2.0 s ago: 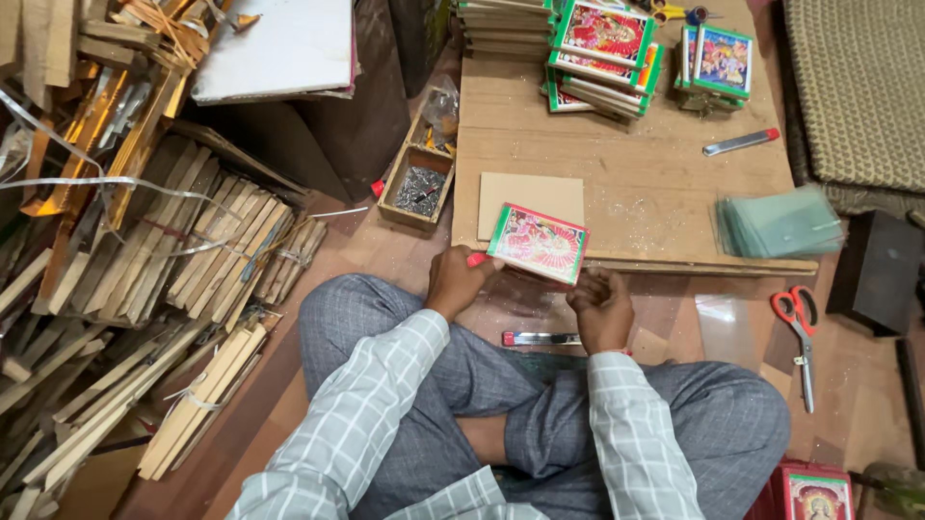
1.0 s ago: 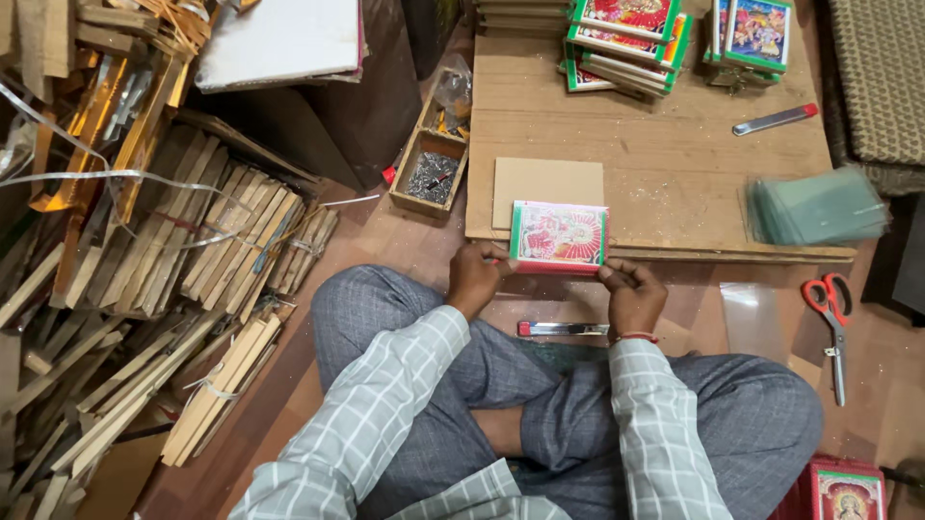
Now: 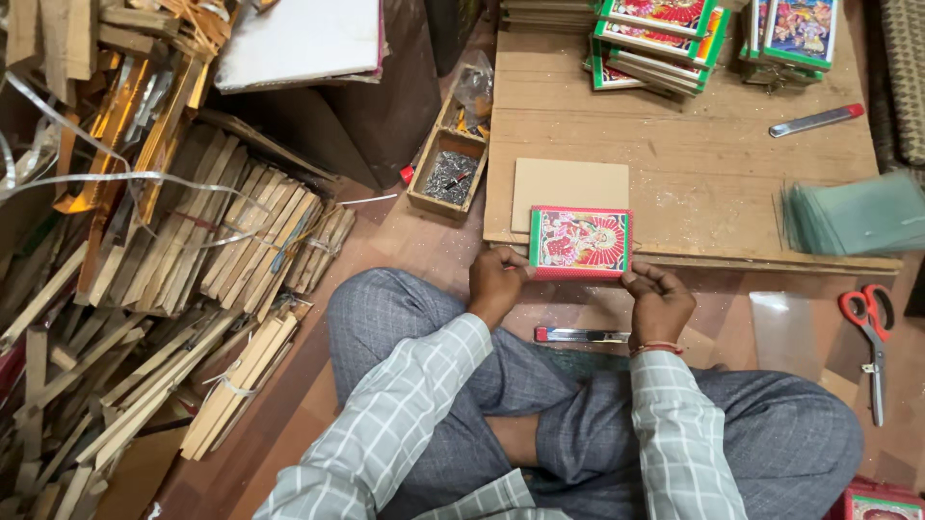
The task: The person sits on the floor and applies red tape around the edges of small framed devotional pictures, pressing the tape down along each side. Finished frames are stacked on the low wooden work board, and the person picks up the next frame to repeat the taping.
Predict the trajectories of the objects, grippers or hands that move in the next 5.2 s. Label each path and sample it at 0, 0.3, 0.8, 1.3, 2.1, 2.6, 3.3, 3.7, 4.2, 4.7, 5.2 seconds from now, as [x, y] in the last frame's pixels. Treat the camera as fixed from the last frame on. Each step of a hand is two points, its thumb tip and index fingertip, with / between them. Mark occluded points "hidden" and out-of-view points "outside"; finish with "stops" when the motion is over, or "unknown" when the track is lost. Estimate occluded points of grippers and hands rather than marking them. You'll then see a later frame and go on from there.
red-taped devotional picture frame: [580, 241] [580, 242] [578, 243] [581, 239] [580, 240] [589, 235] [598, 227] [563, 209] [568, 215] [576, 198] [571, 186]
left hand: [532, 270]/[524, 266] [531, 270]/[523, 267] [529, 269]/[524, 268] [534, 267]/[532, 264] [536, 268]/[533, 264] [547, 263]/[546, 261] [550, 257]/[542, 250] [544, 189]/[534, 166] [544, 185]/[541, 185] [547, 173]/[545, 178] [548, 161]/[544, 174]
right hand: [628, 276]/[635, 264] [628, 275]/[635, 264] [630, 273]/[635, 261] [608, 251]/[639, 248] [640, 246]/[646, 244] [578, 312]/[619, 332] [582, 255]/[589, 254] [602, 228]/[599, 217] [603, 209]/[608, 211] [617, 186]/[620, 190] [606, 184]/[612, 167]

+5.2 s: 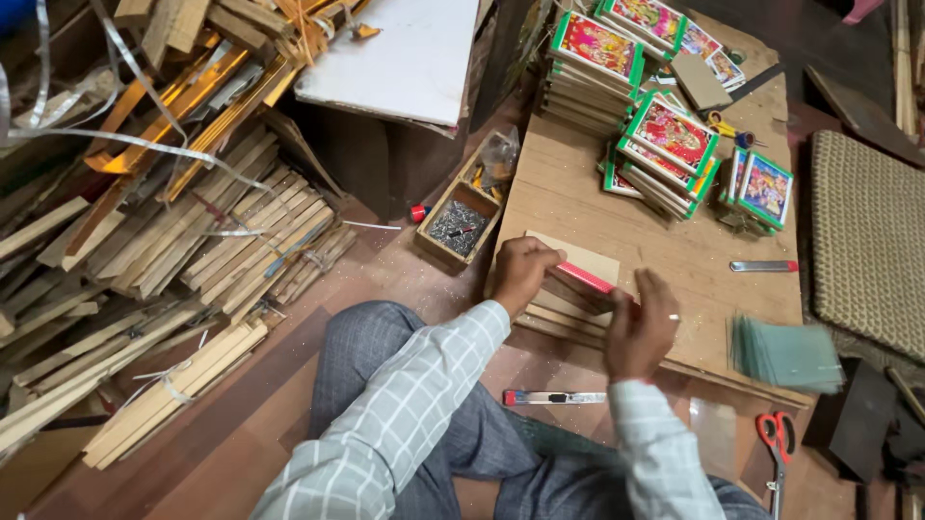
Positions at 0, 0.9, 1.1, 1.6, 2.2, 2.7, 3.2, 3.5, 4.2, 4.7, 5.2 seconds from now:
red-taped devotional picture frame: [578, 283] [582, 286] [575, 284] [578, 282] [586, 323] stops
left hand: [561, 255]/[554, 264] [570, 274]/[572, 266] [557, 268]/[563, 264] [547, 262]/[548, 252] [563, 407]/[578, 387] [564, 409]/[570, 388] [536, 354]/[520, 347] [533, 349]/[526, 333] [545, 346]/[536, 343] [545, 344]/[537, 346] [548, 347]/[543, 351]
right hand: [612, 292]/[621, 279] [582, 282]/[586, 272] [582, 286]/[584, 273] [619, 300]/[612, 284] [601, 343]/[591, 342] [596, 346]/[592, 348] [596, 345]/[591, 344] [608, 363]/[603, 349] [589, 368]/[594, 361] [590, 367]/[595, 361] [601, 358]/[608, 347]

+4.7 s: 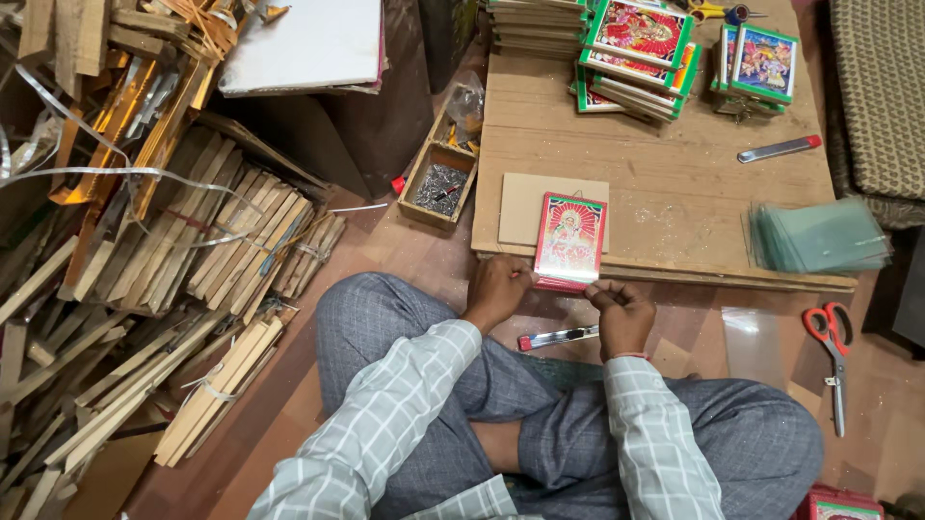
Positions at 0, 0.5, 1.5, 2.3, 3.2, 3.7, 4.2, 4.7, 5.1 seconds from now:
utility knife with red and blue end: [559, 337] [559, 337] [558, 332] [559, 330] [555, 322] [554, 320] [547, 390] stops
left hand: [537, 273]/[531, 278] [541, 275]/[538, 280] [546, 273]/[544, 280] [550, 274]/[551, 281] [552, 274]/[555, 279] [548, 273]/[552, 277] [518, 223]/[507, 181] [520, 210]/[510, 168] [518, 207]/[503, 163]
right hand: [591, 286]/[595, 280] [598, 275]/[604, 263] [569, 307]/[594, 326] [557, 345]/[573, 302] [556, 340]/[562, 299] [555, 344]/[560, 304] [565, 293]/[579, 281] [545, 271]/[576, 253] [565, 259]/[560, 257]

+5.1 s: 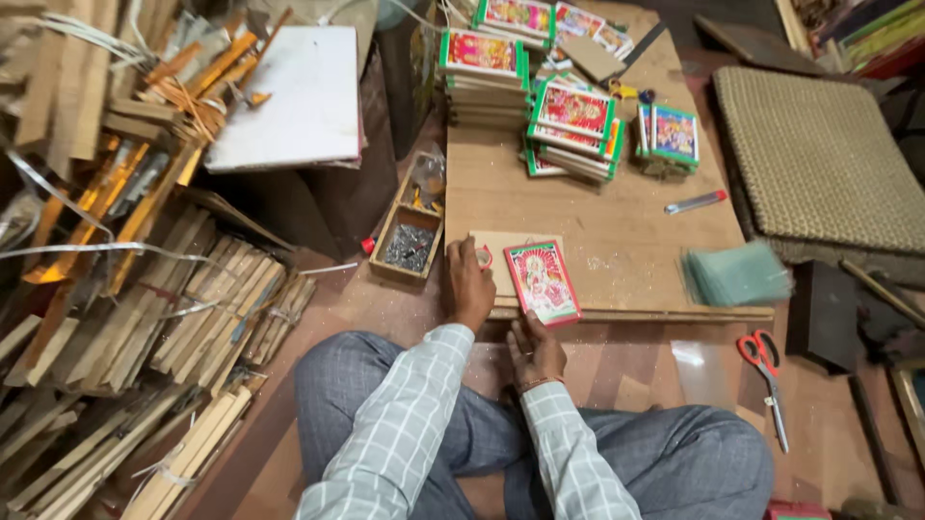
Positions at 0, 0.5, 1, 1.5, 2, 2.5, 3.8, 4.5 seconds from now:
red-taped devotional picture frame: [542, 282] [593, 286] [582, 273] [548, 273] [547, 279] [549, 278] [548, 273] [552, 266]
left hand: [489, 265]/[473, 226] [530, 257]/[528, 252] [519, 279]/[528, 272] [535, 251]/[532, 252] [540, 258]/[538, 260] [543, 260]/[537, 264] [543, 256]/[537, 246] [536, 265]/[534, 254]
right hand: [535, 310]/[530, 308] [617, 324]/[623, 318] [633, 289]/[631, 278] [573, 275]/[575, 259] [583, 269]/[581, 265] [584, 271]/[581, 267] [559, 266]/[555, 256] [561, 261]/[588, 243]

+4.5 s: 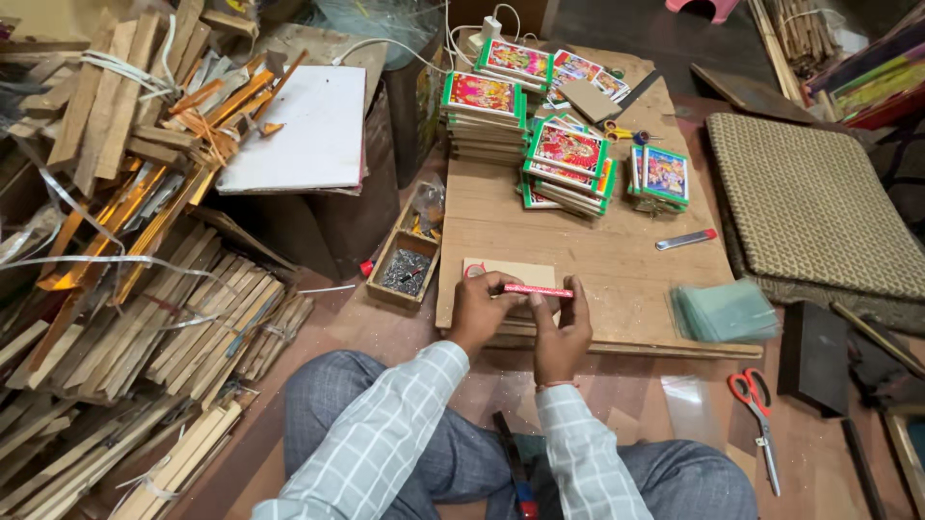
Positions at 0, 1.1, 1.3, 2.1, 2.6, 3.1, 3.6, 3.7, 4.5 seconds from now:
red-taped devotional picture frame: [536, 298] [560, 406] [558, 417] [591, 433] [611, 461] outside outside outside outside
left hand: [520, 296]/[519, 285] [566, 340]/[563, 345] [570, 350]/[563, 358] [559, 447]/[560, 451] [567, 455]/[572, 450] [669, 510]/[665, 506] [652, 474]/[651, 434] [622, 459]/[623, 423] [501, 394]/[506, 374]
right hand: [543, 294]/[570, 277] [654, 364]/[612, 350] [654, 375]/[615, 364] [666, 412]/[653, 403] [717, 505]/[708, 490] outside outside outside [738, 476]/[762, 469]

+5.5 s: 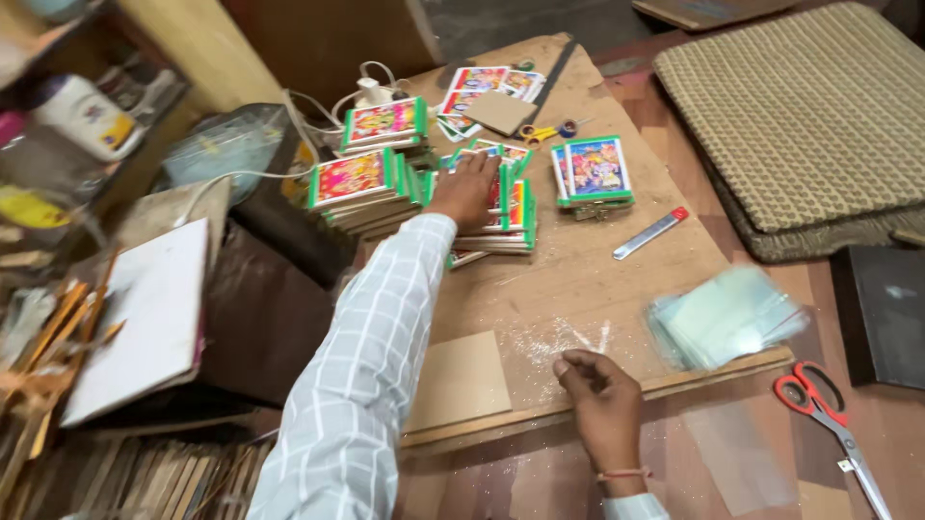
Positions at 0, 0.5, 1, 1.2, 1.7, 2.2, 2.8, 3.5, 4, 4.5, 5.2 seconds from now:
green-edged devotional picture frame: [477, 191] [495, 179] [544, 315] [520, 350] [479, 421] [461, 428] [469, 424] [467, 426] [447, 443] stops
clear plastic sheet: hidden hidden hidden hidden hidden hidden [729, 335] [738, 364] [686, 477] outside outside
left hand: [486, 212]/[497, 152] [510, 221]/[490, 135] [532, 313]/[500, 271] [489, 351]/[492, 341] [448, 466]/[429, 439] [391, 403]/[399, 393] [457, 474]/[455, 410] [460, 475]/[458, 410] [488, 462]/[466, 394] [453, 509]/[499, 468] outside/[501, 496]
right hand: [561, 367]/[565, 358] [579, 363]/[589, 347] [596, 374]/[619, 342] [567, 387]/[565, 370] [525, 435]/[531, 411] [546, 431]/[548, 393] [735, 354]/[760, 360] [785, 379]/[780, 387] [683, 470]/[689, 479] [507, 494]/[489, 456] outside/[504, 478]

